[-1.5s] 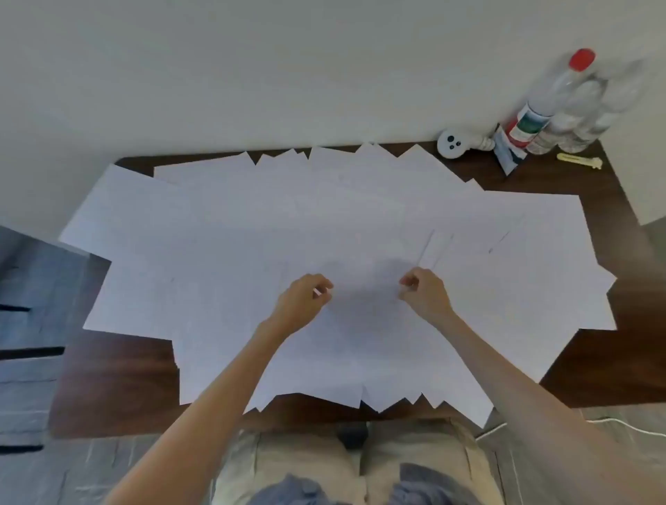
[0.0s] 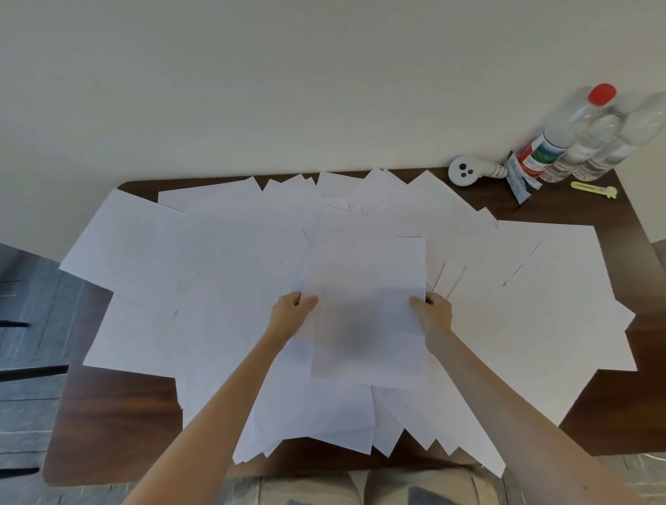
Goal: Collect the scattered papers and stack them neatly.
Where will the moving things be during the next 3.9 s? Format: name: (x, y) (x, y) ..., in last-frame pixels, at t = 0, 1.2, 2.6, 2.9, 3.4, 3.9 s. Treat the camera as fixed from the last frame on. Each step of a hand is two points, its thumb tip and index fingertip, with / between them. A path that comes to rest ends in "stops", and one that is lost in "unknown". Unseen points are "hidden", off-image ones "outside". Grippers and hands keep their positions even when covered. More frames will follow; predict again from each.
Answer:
stack of white papers: (367, 309) (319, 336) (337, 321) (399, 315) (473, 344) (492, 349)
left hand: (312, 298)/(311, 309) (276, 324)/(278, 320) (306, 305)/(319, 300) (365, 295)/(367, 294) (427, 319)/(414, 318) (477, 331)/(445, 319)
right hand: (413, 302)/(410, 297) (356, 324)/(363, 313) (368, 301)/(361, 296) (430, 301)/(431, 295) (517, 340)/(521, 349) (534, 353)/(542, 354)

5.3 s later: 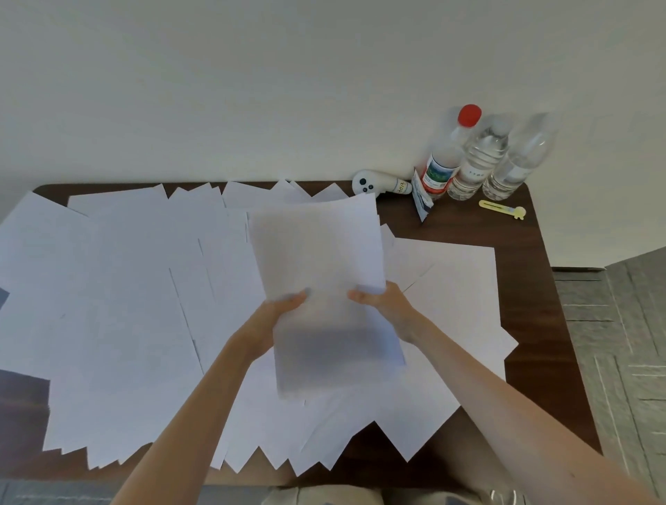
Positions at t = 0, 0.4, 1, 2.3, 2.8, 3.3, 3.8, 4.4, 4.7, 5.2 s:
stack of white papers: (326, 295) (324, 286) (323, 285) (347, 280) (393, 333) (426, 352) (433, 351) (419, 310) (432, 311) (439, 320)
left hand: (306, 295)/(316, 296) (296, 286)/(293, 286) (278, 292)/(282, 294) (316, 291)/(316, 290) (356, 332)/(366, 320) (382, 331)/(386, 302) (403, 330)/(394, 323) (382, 306)/(384, 302) (379, 307)/(376, 310) (384, 322)/(379, 334)
right hand: (349, 295)/(348, 286) (366, 280)/(368, 267) (382, 258)/(395, 254) (397, 313)/(391, 299) (446, 324)/(451, 324) (493, 350)/(498, 358) (504, 342)/(521, 334) (460, 305)/(466, 311) (477, 303)/(478, 300) (471, 303)/(497, 304)

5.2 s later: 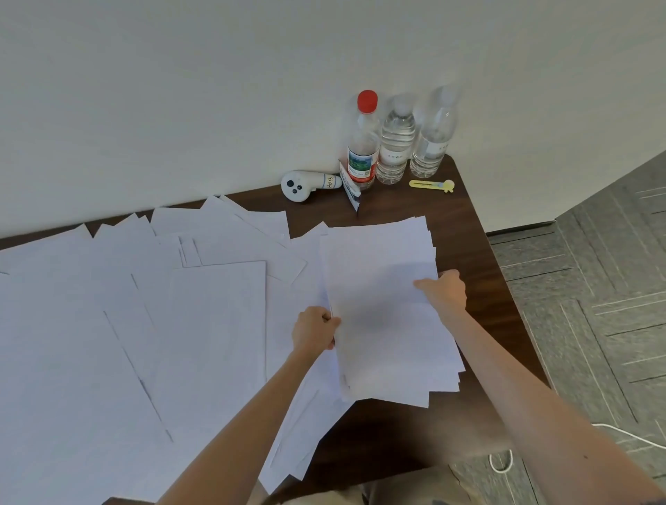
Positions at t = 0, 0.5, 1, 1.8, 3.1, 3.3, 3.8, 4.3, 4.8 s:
stack of white papers: (387, 306) (392, 308) (393, 283) (288, 317) (201, 332) (190, 334) (199, 331) (195, 336) (168, 355)
left hand: (333, 320)/(330, 333) (334, 317)/(336, 321) (322, 278)/(336, 290) (197, 324)/(195, 350) (154, 330)/(155, 340) (141, 326)/(136, 331) (146, 340)/(146, 307) (142, 335)/(155, 323) (133, 356)/(142, 349)
right hand: (415, 283)/(441, 279) (424, 303)/(418, 288) (429, 280)/(427, 265) (334, 303)/(326, 291) (242, 324)/(247, 316) (248, 317)/(254, 313) (242, 333)/(235, 329) (239, 345)/(236, 334) (258, 353)/(276, 338)

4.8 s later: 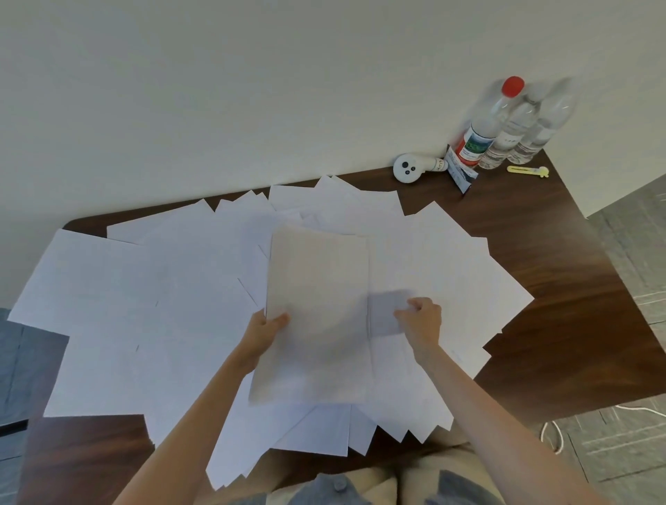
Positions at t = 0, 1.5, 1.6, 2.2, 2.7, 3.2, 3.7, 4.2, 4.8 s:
stack of white papers: (316, 315) (312, 274) (296, 283) (226, 362) (219, 370) (229, 339) (238, 338) (243, 331) (258, 321)
left hand: (288, 315)/(291, 310) (288, 278)/(295, 274) (268, 288)/(277, 284) (185, 375)/(188, 390) (170, 389)/(175, 397) (187, 361)/(182, 365) (195, 363)/(196, 366) (176, 366)/(172, 359) (144, 364)/(111, 375)
right hand: (397, 315)/(407, 303) (362, 278)/(354, 266) (344, 283)/(334, 272) (274, 350)/(276, 349) (263, 348)/(262, 333) (284, 320)/(271, 315) (267, 312)/(278, 302) (282, 313)/(269, 303) (290, 310)/(282, 298)

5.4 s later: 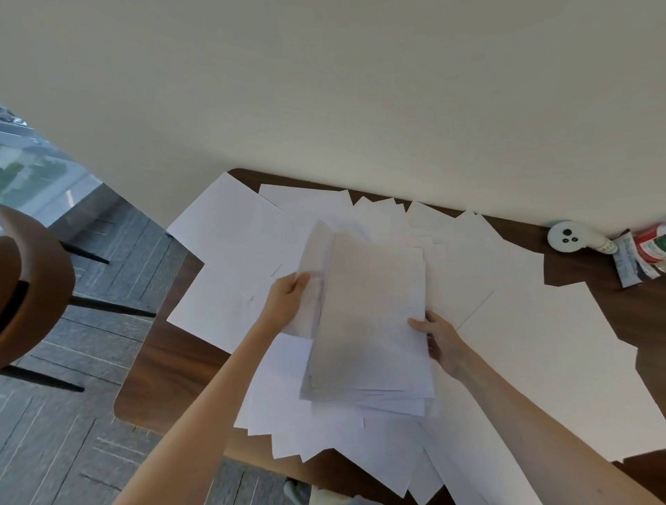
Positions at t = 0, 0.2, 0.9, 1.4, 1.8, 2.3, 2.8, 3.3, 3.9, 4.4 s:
stack of white papers: (371, 318) (380, 307) (391, 320) (398, 319) (410, 308) (430, 340) (484, 383) (498, 389) (501, 387) (507, 364)
white paper sheet: (328, 284) (341, 266) (381, 262) (391, 312) (401, 304) hidden hidden hidden hidden hidden
left hand: (304, 276)/(304, 298) (311, 256)/(303, 274) (341, 289)/(371, 270) (368, 372)/(390, 346) (377, 337)/(380, 301) (408, 333)/(411, 330) (467, 371)/(464, 360) (462, 340)/(443, 333) (494, 352)/(474, 348) (502, 359)/(479, 343)
right hand: (405, 322)/(403, 313) (403, 329)/(401, 322) (428, 316)/(425, 315) (433, 324)/(426, 322) (436, 336)/(436, 317) (467, 358)/(462, 337) (580, 420)/(577, 405) (573, 404)/(588, 408) (565, 386)/(561, 374) (560, 330)/(548, 322)

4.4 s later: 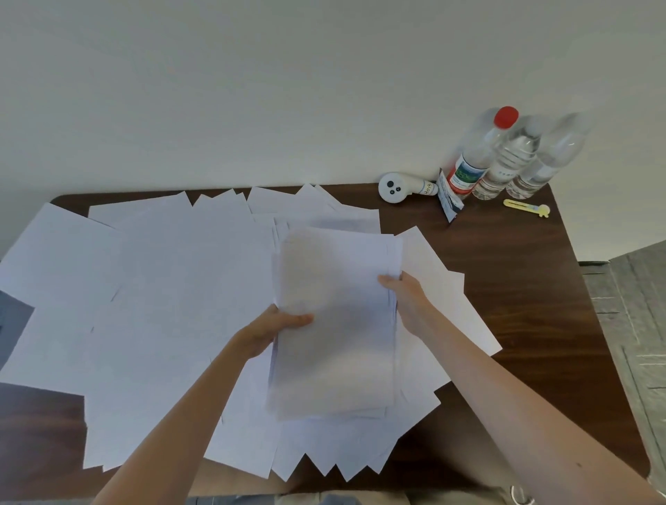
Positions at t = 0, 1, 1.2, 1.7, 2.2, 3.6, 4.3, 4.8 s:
stack of white papers: (336, 323) (311, 294) (307, 294) (315, 286) (288, 285) (351, 309) (352, 303) (375, 296)
white paper sheet: hidden (352, 259) (354, 269) (362, 289) (357, 297) hidden hidden hidden
left hand: (316, 322)/(313, 311) (276, 288)/(277, 287) (267, 289)/(270, 282) (277, 287)/(276, 278) (254, 286)/(251, 279) (311, 307)/(308, 298) (297, 287)/(291, 286) (324, 300)/(299, 298)
right hand: (378, 278)/(374, 272) (376, 255)/(383, 257) (382, 266)/(390, 274) (391, 296)/(393, 304) (387, 307)/(385, 308) (426, 321)/(434, 324) (388, 288)/(389, 289) (413, 295)/(408, 281)

